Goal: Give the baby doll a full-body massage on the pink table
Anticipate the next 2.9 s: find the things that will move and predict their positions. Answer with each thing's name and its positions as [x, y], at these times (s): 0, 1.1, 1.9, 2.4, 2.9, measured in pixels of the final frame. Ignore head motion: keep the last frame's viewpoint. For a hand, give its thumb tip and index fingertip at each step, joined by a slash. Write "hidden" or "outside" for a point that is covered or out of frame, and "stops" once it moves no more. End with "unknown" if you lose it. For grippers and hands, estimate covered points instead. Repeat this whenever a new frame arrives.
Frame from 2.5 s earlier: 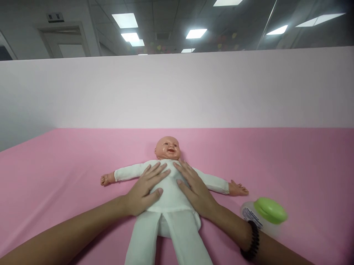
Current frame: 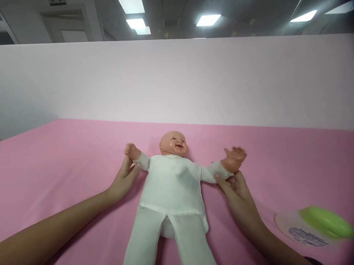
left hand: [139, 163]/[140, 154] [142, 165]/[145, 156] [143, 166]/[145, 157] [135, 156]/[138, 154] [148, 175]/[149, 162]
right hand: [216, 175]/[216, 164] [211, 178]/[212, 165] [210, 186]/[210, 171] [221, 171]/[222, 166] [206, 189]/[203, 175]

